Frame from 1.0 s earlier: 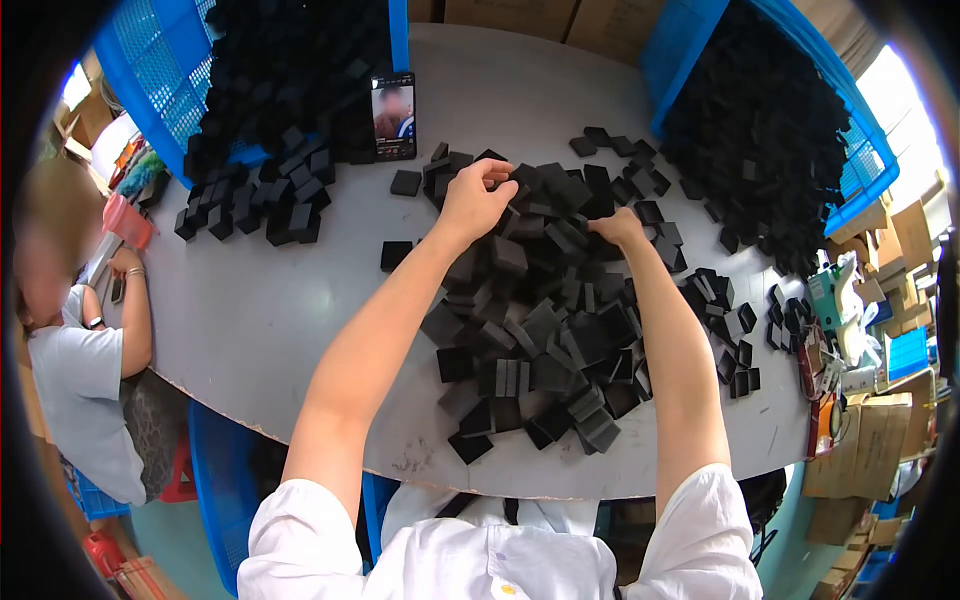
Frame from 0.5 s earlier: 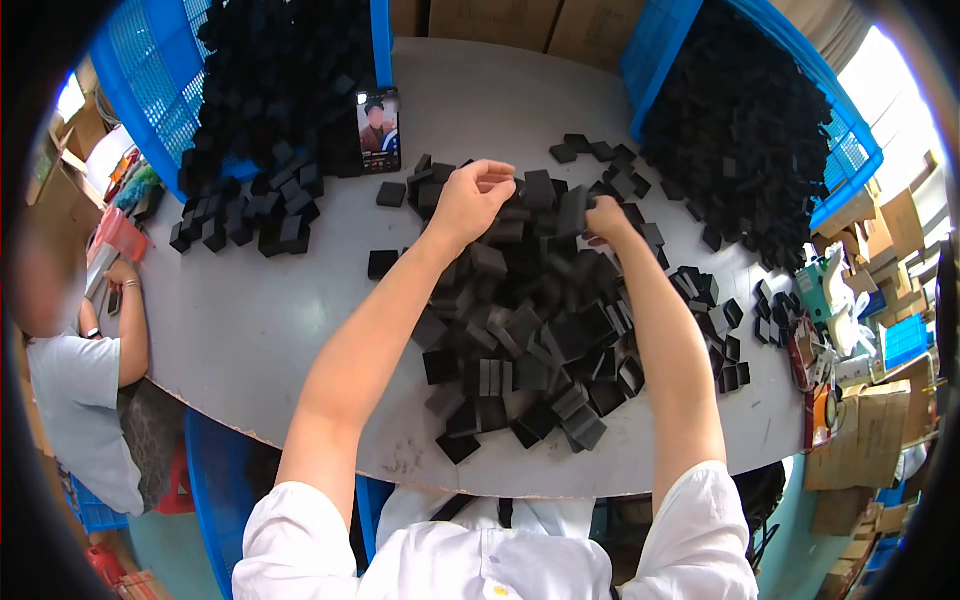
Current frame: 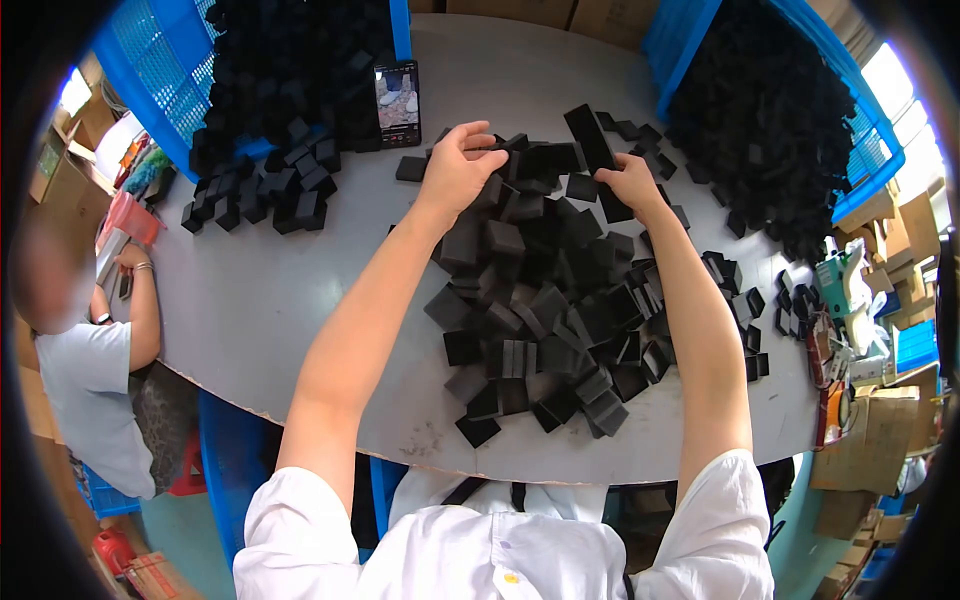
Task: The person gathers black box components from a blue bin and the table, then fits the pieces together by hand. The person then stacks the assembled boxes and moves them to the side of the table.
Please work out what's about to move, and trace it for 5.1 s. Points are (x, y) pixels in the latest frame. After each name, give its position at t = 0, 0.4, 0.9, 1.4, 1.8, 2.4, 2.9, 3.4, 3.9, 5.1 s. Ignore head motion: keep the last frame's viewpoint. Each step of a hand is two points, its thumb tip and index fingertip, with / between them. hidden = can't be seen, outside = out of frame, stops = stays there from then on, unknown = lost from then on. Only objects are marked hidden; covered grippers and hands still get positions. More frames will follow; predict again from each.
long black foam strip: (598, 162) (605, 202) (559, 202) (574, 176) (547, 172) hidden hidden hidden hidden hidden
short black foam strip: (552, 157) (523, 131) (527, 153) (533, 172) (533, 161) (515, 168) hidden hidden hidden hidden
pile of black foam inserts: (534, 292) (534, 292) (534, 292) (534, 292) (534, 292) (534, 292) (534, 292) (534, 292) (534, 292) (529, 198)
black box lid: hidden hidden hidden hidden hidden (711, 397) (763, 376) hidden hidden hidden
black box lid: hidden hidden hidden hidden hidden hidden hidden (779, 214) (761, 231) hidden
left hand: (511, 154)/(494, 126) (527, 128)/(529, 126) (531, 159)/(521, 154) (567, 190)/(554, 156) (563, 209)/(544, 143) (537, 183)/(535, 183) (568, 176)/(560, 130) (654, 128)/(631, 102) (723, 223)/(717, 208) (494, 287)/(482, 225)
right hand: (597, 176)/(603, 169) (586, 175)/(583, 170) (551, 166)/(545, 163) (582, 137)/(576, 134) (551, 170)/(557, 152) (703, 276)/(704, 265) (757, 364)/(765, 356) (778, 223)/(786, 211) (756, 236)/(755, 226) (571, 293)/(596, 246)

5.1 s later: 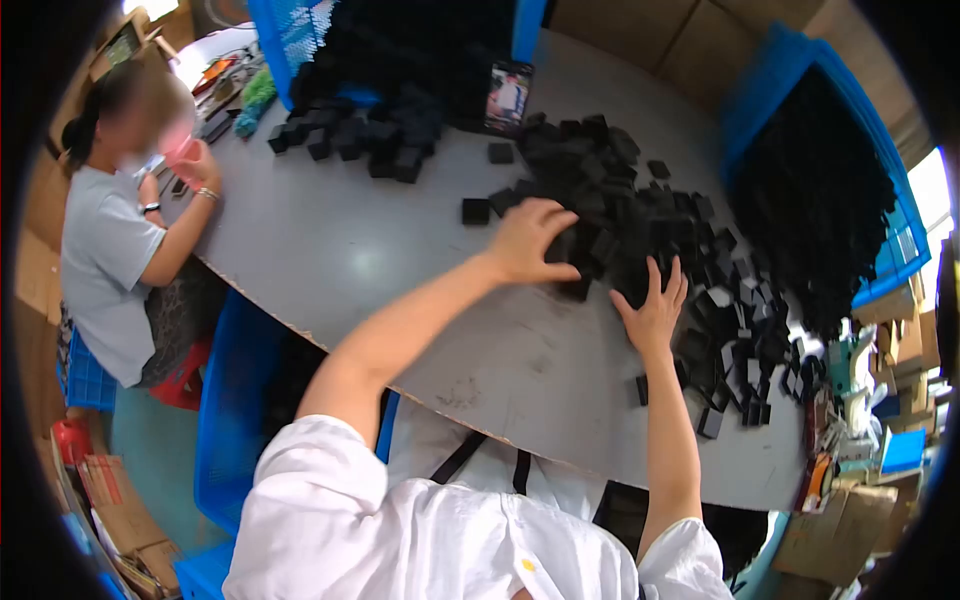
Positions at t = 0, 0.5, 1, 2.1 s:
small black box base: hidden (411, 156) (482, 315) (548, 415)
square black foam insert: hidden (578, 287) (599, 314) hidden
left hand: (567, 270)/(570, 215) (416, 178)/(422, 168) (489, 304)/(489, 286) (553, 436)/(577, 375)
right hand: (624, 295)/(655, 260) (572, 301)/(582, 281) (588, 322)/(601, 306) (557, 432)/(562, 399)

